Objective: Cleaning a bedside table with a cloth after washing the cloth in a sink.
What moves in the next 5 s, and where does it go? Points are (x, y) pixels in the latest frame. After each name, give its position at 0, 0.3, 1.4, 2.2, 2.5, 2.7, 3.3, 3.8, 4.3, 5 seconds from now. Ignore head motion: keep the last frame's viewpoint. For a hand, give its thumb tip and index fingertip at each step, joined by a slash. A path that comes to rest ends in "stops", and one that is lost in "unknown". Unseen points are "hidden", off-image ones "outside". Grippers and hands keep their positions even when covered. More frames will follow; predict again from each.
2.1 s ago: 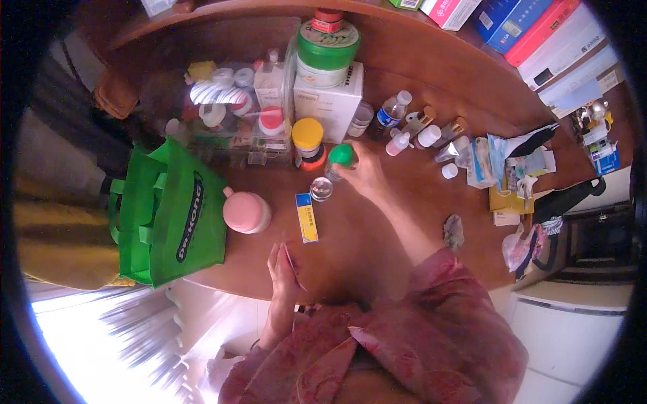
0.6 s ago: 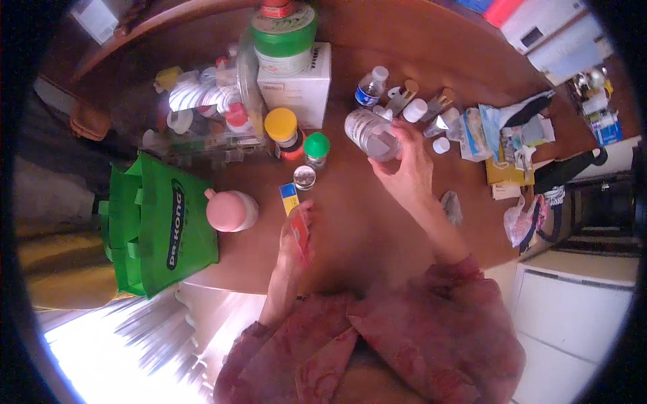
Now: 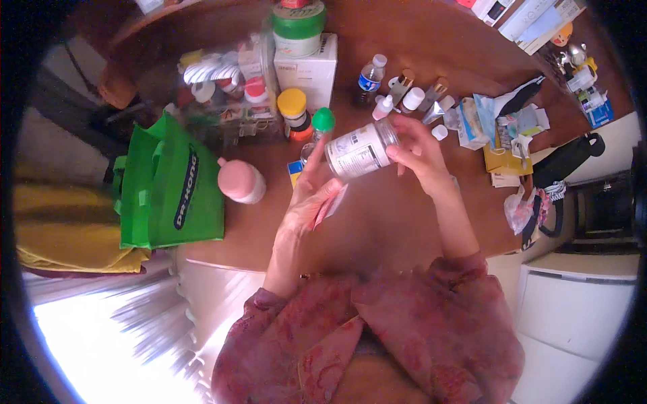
clear jar with white label: (361, 149) (340, 176) (340, 191) (327, 196) stops
flat red and white packet: (332, 204) (321, 229) (320, 238) (277, 240) (277, 231) (277, 229) (286, 225) stops
plastic bottle with blue label: (370, 79) (370, 79) (370, 79) (370, 79) (370, 79) (370, 79) (370, 79) (367, 93) (448, 167) (443, 159)
grey cloth: (450, 196) (450, 196) (450, 196) (450, 196) (450, 196) (450, 196) (446, 190) (444, 190) (386, 219) (348, 97)
left hand: (347, 183)/(328, 136) (333, 209)/(313, 167) (333, 224)/(319, 183) (261, 229)/(272, 232) (276, 227)/(276, 227) (276, 230)/(272, 226) (381, 93)/(371, 70) (375, 94)/(365, 86) (450, 173)/(450, 159) (397, 188)/(390, 159)
right hand: (390, 150)/(392, 123) (367, 167)/(363, 145) (367, 179)/(354, 159) (329, 207)/(328, 176) (326, 208)/(332, 174) (401, 184)/(418, 167) (447, 200)/(454, 184) (442, 203)/(445, 190) (377, 227)/(376, 213) (338, 120)/(336, 109)

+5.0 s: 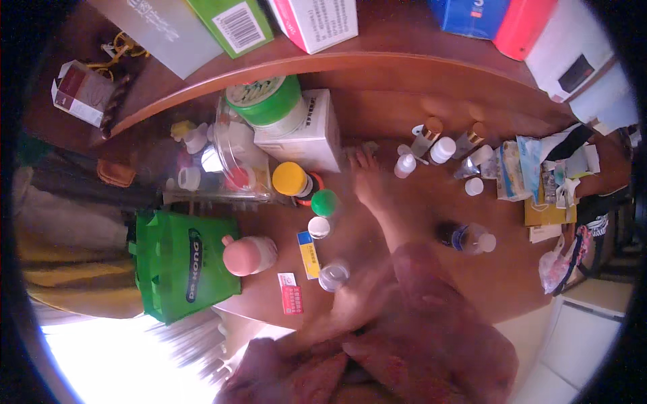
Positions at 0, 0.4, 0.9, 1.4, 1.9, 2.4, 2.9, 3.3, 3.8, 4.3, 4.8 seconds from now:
grey cloth: (361, 154) (373, 149) (409, 269) (401, 232) (405, 237) (408, 197) (422, 190) (398, 228) (412, 307) (407, 294) (520, 275)
pale pink bottle with white nozzle: (404, 165) (404, 165) (404, 165) (391, 158) (352, 255) (317, 278) (312, 284) (294, 312) (294, 334) (383, 299) (407, 279)
small white plastic spoon: (403, 149) (403, 149) (403, 149) (403, 149) (422, 182) (449, 205) stops
left hand: (398, 288)/(392, 258) (339, 304)/(336, 288) (396, 223)/(389, 195) (399, 170)/(387, 152) (360, 265)/(341, 241) (325, 292)/(305, 270) (323, 295)/(300, 274) (304, 321)/(284, 302) (303, 340)/(285, 322) (393, 299)/(373, 288) (412, 285)/(401, 266)
right hand: (356, 172)/(354, 159) (369, 162)/(370, 145) (407, 285)/(402, 268) (393, 231)/(398, 212) (401, 171)/(405, 165) (383, 219)/(386, 200) (405, 195)/(412, 182) (397, 246)/(383, 228) (405, 305)/(397, 296) (411, 305)/(407, 295) (505, 251)/(520, 237)

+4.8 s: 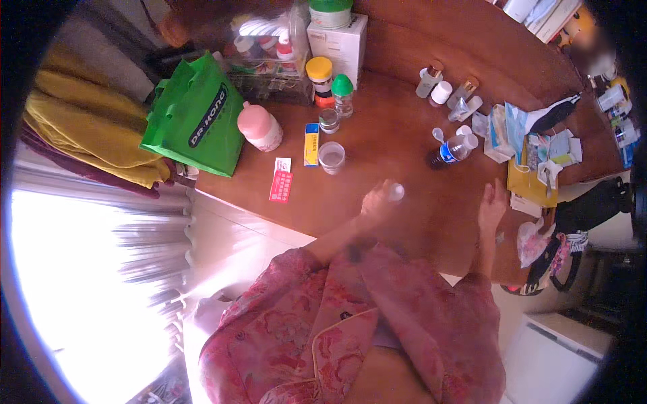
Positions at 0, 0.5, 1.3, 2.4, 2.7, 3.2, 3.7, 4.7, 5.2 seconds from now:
small clear bottle with green cap: (343, 94) (343, 94) (343, 94) (343, 94) (343, 94) (343, 94) (350, 93) (397, 66) (397, 66)
clear jar with white label: (332, 157) (332, 157) (387, 84) (378, 71) (372, 77) stops
plastic bottle with blue label: (452, 150) (451, 151) (453, 156) (417, 42) (386, 32) (380, 35) stops
small glass jar with silver lid: (329, 120) (329, 120) (329, 120) (329, 120) (329, 120) (329, 120) (329, 120) (326, 122) (359, 103)
left hand: (396, 202)/(389, 180) (338, 175)/(319, 161) (398, 92)/(378, 80) (388, 80)/(372, 82) (391, 93)/(374, 90) (377, 154)/(375, 147) (341, 178)/(340, 172) (333, 134)/(316, 115) (364, 111)/(354, 99)
right hand: (486, 188)/(499, 177) (460, 146)/(473, 137) (458, 157)/(468, 154) (430, 25)/(435, 28) (386, 8)/(397, 14) (375, 15)/(387, 17) (342, 95)/(354, 78) (399, 96)/(413, 90) (429, 192)/(430, 190)

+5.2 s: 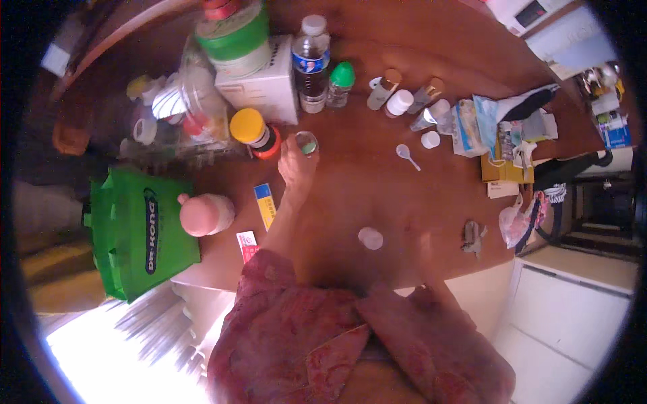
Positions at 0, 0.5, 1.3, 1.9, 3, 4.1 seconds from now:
small glass jar with silver lid: (305, 143) (312, 123) (310, 120) (312, 125) stops
frosted bottle with bronze cap: (383, 89) (383, 89) (355, 110) (336, 101) stops
white-capped pill bottle: (398, 103) (398, 103) (398, 103) (398, 103) (292, 137) (289, 128)
left hand: (314, 149)/(298, 139) (319, 129)/(299, 117) (318, 130)/(297, 120) (315, 175)/(298, 166) (305, 158)/(295, 154) (299, 170)/(290, 165)
right hand: (408, 222)/(408, 217) (400, 126)/(409, 119) (352, 104)/(369, 98) (327, 107)/(339, 88) (292, 145)/(295, 123) (421, 88)/(435, 87)

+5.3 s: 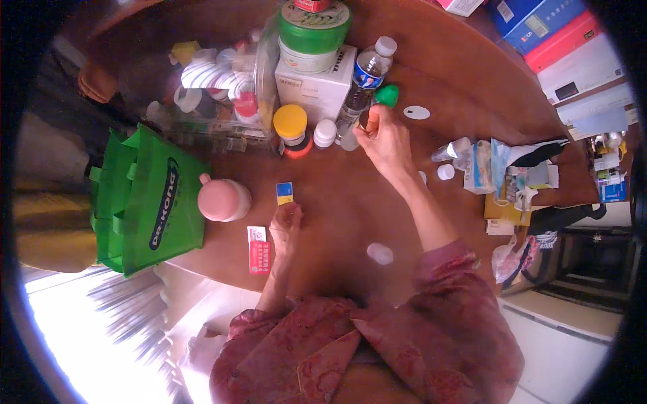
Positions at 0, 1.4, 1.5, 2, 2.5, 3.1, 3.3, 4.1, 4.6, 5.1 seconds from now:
small white plastic spoon: (424, 183) (424, 183) (424, 183) (424, 183) (424, 183) (424, 183) (424, 183) (424, 184) (425, 184) (370, 190)
clear bottle with gold cap: (357, 129) (357, 113) stops
slim white bottle: (461, 145) (452, 140) (451, 140) (368, 147) (367, 140) stops
silver cosmetic tube: (445, 153) (445, 153) (445, 153) (445, 153) (445, 153) (408, 159) (355, 151) (347, 142) stops
small white jar: (446, 172) (446, 172) (446, 172) (446, 172) (446, 172) (446, 172) (446, 172) (446, 172) (449, 175) (420, 207)
left hand: (298, 209)/(296, 205) (312, 212)/(307, 207) (312, 213)/(307, 209) (307, 216)/(303, 213) (304, 218)/(300, 214) (335, 202)/(330, 196) (340, 193)/(335, 186) (328, 209)/(324, 203) (410, 191)/(425, 177) (370, 202)/(363, 188)
right hand: (358, 129)/(372, 119) (457, 140)/(464, 136) (455, 134)/(461, 131) (368, 149)/(378, 137) (364, 144)/(377, 131) (412, 164)/(414, 161) (359, 154)/(362, 153) (416, 160)/(426, 154) (457, 173)/(448, 171) (426, 209)/(421, 196)

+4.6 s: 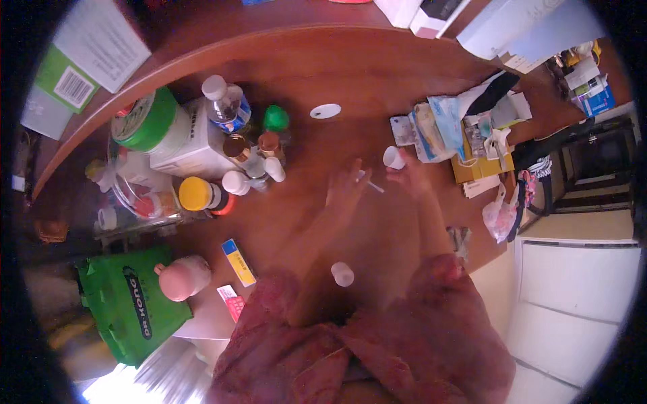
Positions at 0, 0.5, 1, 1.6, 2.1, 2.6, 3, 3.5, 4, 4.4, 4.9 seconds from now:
grey cloth: (459, 242) (459, 242) (459, 242) (459, 242) (459, 242) (459, 242) (459, 242) (459, 242) (459, 242) (450, 234) (318, 171)
pale pink bottle with white nozzle: (343, 274) (343, 274) (343, 274) (343, 274) (343, 274) (343, 274) (342, 269) (274, 220) (265, 201) stops
small white plastic spoon: (367, 181) (305, 216) (232, 282) (217, 267) (249, 235) (248, 220) stops
small white jar: (393, 158) (364, 214) (272, 229) (188, 192) stops
left hand: (358, 192)/(366, 171) (314, 224)/(302, 213) (247, 286)/(236, 280) (234, 271)/(223, 263) (259, 236)/(246, 229) (272, 238)/(262, 233) (315, 274)/(313, 259) (292, 229)/(277, 225) (273, 205)/(257, 195) (282, 228)/(272, 230) (290, 236)/(284, 238)
right hand: (400, 151)/(392, 152) (369, 214)/(363, 198) (276, 235)/(271, 215) (195, 196)/(181, 174) (295, 227)/(302, 209) (379, 270)/(381, 254) (335, 278)/(339, 254) (316, 255)/(322, 229) (406, 252)/(416, 242) (433, 238)/(448, 230) (324, 185)/(314, 170)

